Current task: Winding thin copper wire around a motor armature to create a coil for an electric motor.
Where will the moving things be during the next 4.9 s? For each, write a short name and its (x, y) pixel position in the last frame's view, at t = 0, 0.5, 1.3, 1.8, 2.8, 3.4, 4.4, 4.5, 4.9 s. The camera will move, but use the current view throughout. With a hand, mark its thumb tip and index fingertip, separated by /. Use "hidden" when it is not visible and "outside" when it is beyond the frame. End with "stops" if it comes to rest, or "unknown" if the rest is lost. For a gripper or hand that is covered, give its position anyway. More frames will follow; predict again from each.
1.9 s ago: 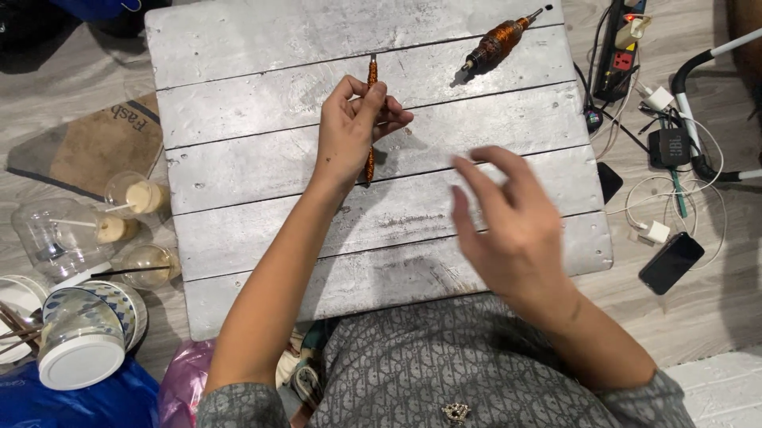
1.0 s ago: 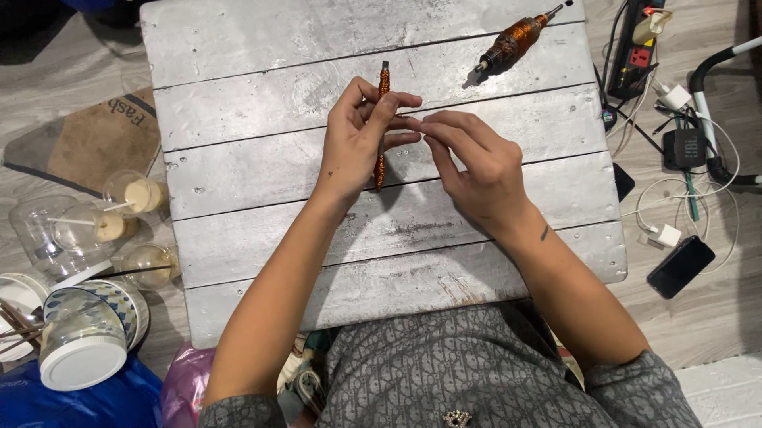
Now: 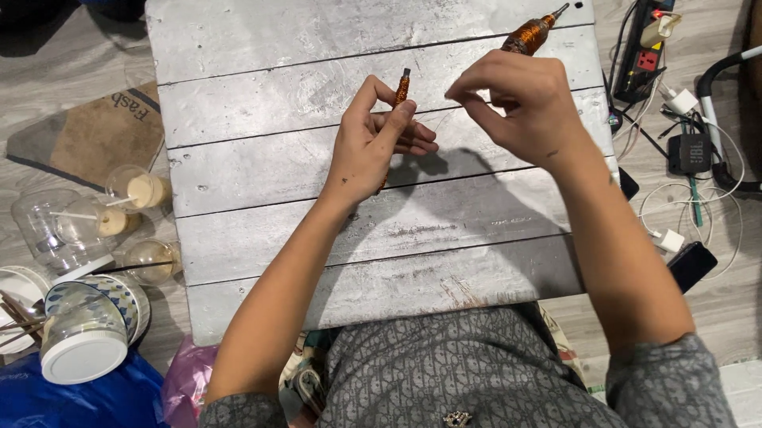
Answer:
slim metal rod wound with copper wire: (393, 128) (392, 130) (379, 123) (380, 125) (363, 117) (362, 115) (363, 116) (364, 115) (368, 120)
thin copper wire strand: hidden (436, 107) (459, 130) (410, 113) hidden hidden hidden hidden hidden
left hand: (408, 101)/(402, 108) (409, 101)/(404, 110) (393, 85)/(386, 101) (396, 91)/(388, 101) (372, 78)/(366, 88) (371, 73)/(366, 86) (372, 73)/(368, 86) (375, 73)/(372, 86) (383, 79)/(378, 91)
right hand: (468, 93)/(460, 86) (477, 104)/(455, 92) (532, 148)/(544, 132) (439, 127)/(427, 112) (540, 174)/(534, 166) (540, 194)/(560, 143) outside outside outside

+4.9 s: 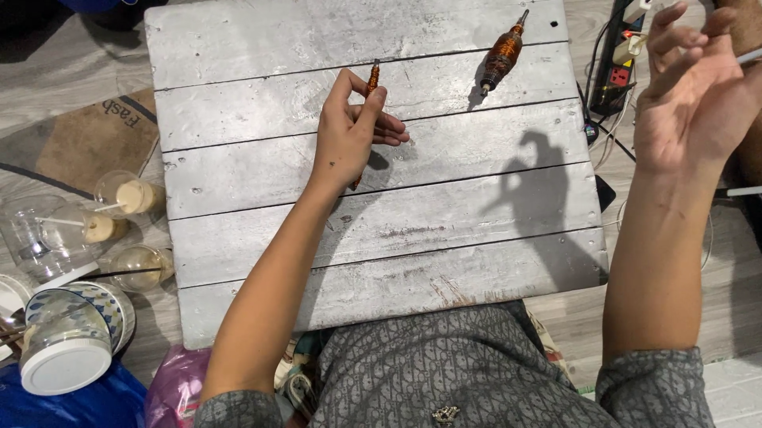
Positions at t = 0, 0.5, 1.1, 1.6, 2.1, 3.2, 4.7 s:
slim metal rod wound with copper wire: (364, 126) (361, 125) (361, 126) (360, 125) (364, 125) (365, 126) (192, 86)
left hand: (380, 87)/(374, 99) (373, 85)/(368, 97) (373, 86)/(368, 97) (374, 86)/(369, 97) (377, 86)/(372, 97) (382, 89)/(376, 99) (176, 29)/(187, 53)
right hand: outside/(721, 30) (761, 31)/(744, 70) (755, 29)/(735, 34) (760, 19)/(731, 21) outside/(736, 27) (726, 28)/(709, 49) (660, 122)/(665, 121)

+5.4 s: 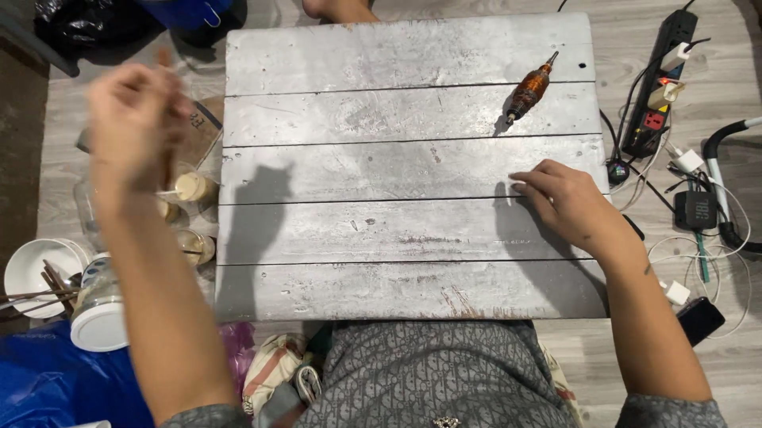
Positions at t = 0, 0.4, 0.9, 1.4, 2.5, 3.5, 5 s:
slim metal rod wound with copper wire: (166, 119) (368, 133) (391, 164) (391, 180) (385, 171) (381, 168) (390, 185)
left hand: (176, 76)/(183, 96) (375, 138)/(364, 141) (401, 173)/(403, 169) (398, 182)/(401, 184) (390, 180)/(389, 187) (387, 180)/(388, 185) (396, 192)/(392, 197)
right hand: (524, 191)/(513, 176) (435, 195)/(430, 145) (422, 171)/(428, 180) (414, 179)/(421, 172) (406, 191)/(415, 191) (407, 197)/(415, 196) (409, 188)/(414, 183)

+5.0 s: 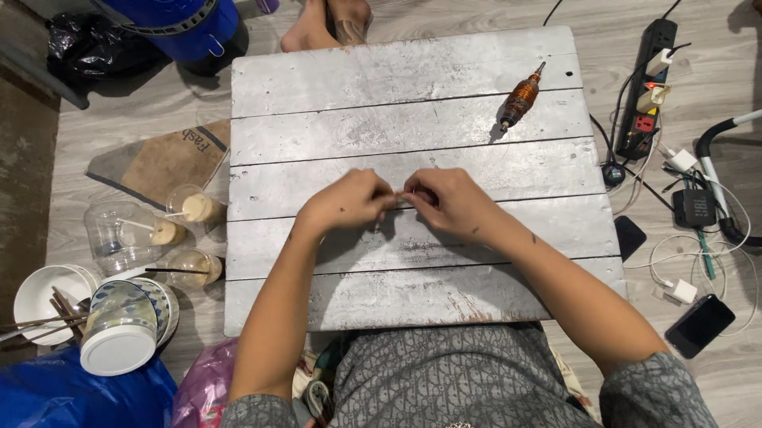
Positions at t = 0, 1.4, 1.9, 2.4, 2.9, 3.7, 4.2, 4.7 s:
slim metal rod wound with copper wire: (387, 197) (397, 204) (394, 201) (395, 189) (397, 190) (368, 148) (373, 157) (373, 173)
left hand: (393, 204)/(388, 209) (399, 214)/(396, 221) (394, 210)/(395, 216) (398, 199)/(395, 211) (398, 202)/(397, 212) (385, 146)/(381, 157) (392, 142)/(390, 157) (397, 145)/(399, 158)
right hand: (405, 199)/(409, 194) (414, 182)/(416, 178) (411, 188)/(413, 185) (412, 186)/(415, 183) (414, 185)/(413, 182) (430, 164)/(420, 144) (421, 168)/(427, 164) (417, 188)/(431, 158)

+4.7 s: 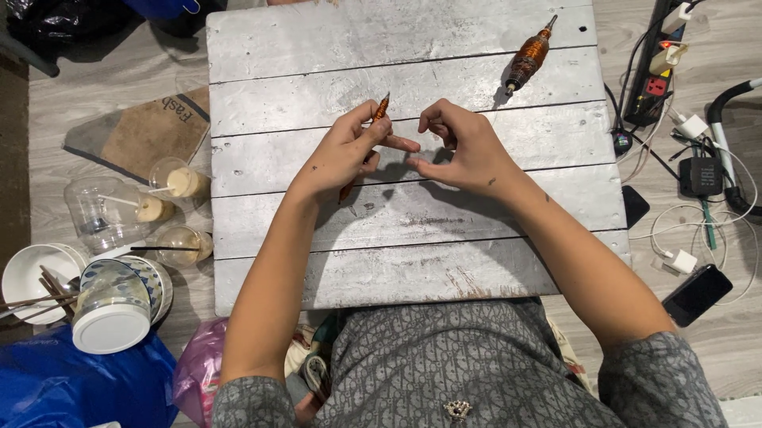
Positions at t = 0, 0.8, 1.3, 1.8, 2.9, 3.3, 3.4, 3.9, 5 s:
thin copper wire strand: hidden hidden hidden hidden (401, 143) (407, 129) (406, 130) (403, 129) (403, 123)
left hand: (389, 116)/(392, 130) (374, 103)/(379, 120) (372, 101)/(375, 119) (394, 131)/(391, 137) (397, 121)/(393, 128) (394, 118)/(391, 125) (392, 117)/(388, 123) (387, 113)/(384, 120) (386, 113)/(385, 119)
right hand: (412, 163)/(427, 129) (432, 138)/(424, 112) (433, 135)/(416, 108) (443, 131)/(434, 128) (404, 162)/(417, 158) (420, 140)/(421, 135) (426, 135)/(420, 131) (426, 156)/(419, 147) (437, 125)/(425, 110)

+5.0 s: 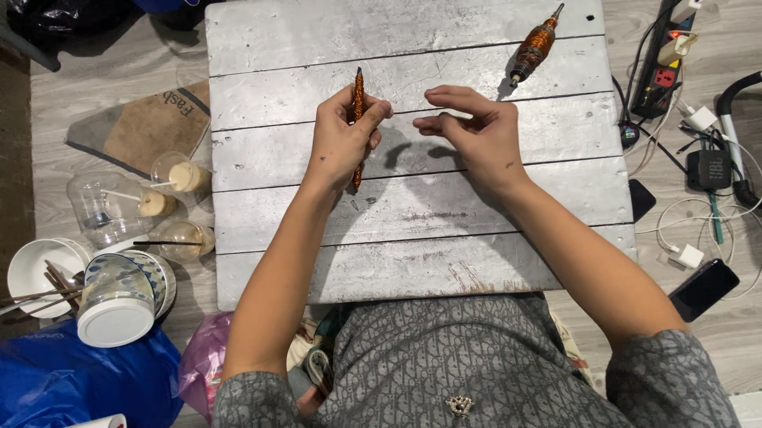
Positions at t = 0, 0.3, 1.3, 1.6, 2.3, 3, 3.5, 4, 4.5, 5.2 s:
slim metal rod wound with copper wire: (357, 131) (361, 132) (369, 134) (373, 135) (370, 133) (362, 128) (365, 129) (367, 124) (358, 122) (292, 128)
thin copper wire strand: (405, 115) (411, 112) (415, 116) (420, 113) (415, 117) (408, 113) (407, 118) (413, 115) (426, 103) hidden
left hand: (387, 105)/(386, 111) (390, 108)/(389, 115) (400, 112)/(398, 120) (405, 114)/(401, 122) (401, 110)/(400, 115) (392, 102)/(389, 108) (396, 106)/(396, 112) (397, 108)/(396, 113) (393, 109)/(387, 119) (317, 100)/(329, 117)
right hand: (440, 117)/(427, 101) (432, 116)/(439, 111) (442, 105)/(440, 118) (434, 110)/(442, 122) (435, 125)/(424, 125) (424, 124)/(418, 111) (433, 126)/(419, 121) (431, 114)/(425, 125) (472, 81)/(449, 93) (475, 149)/(462, 158)

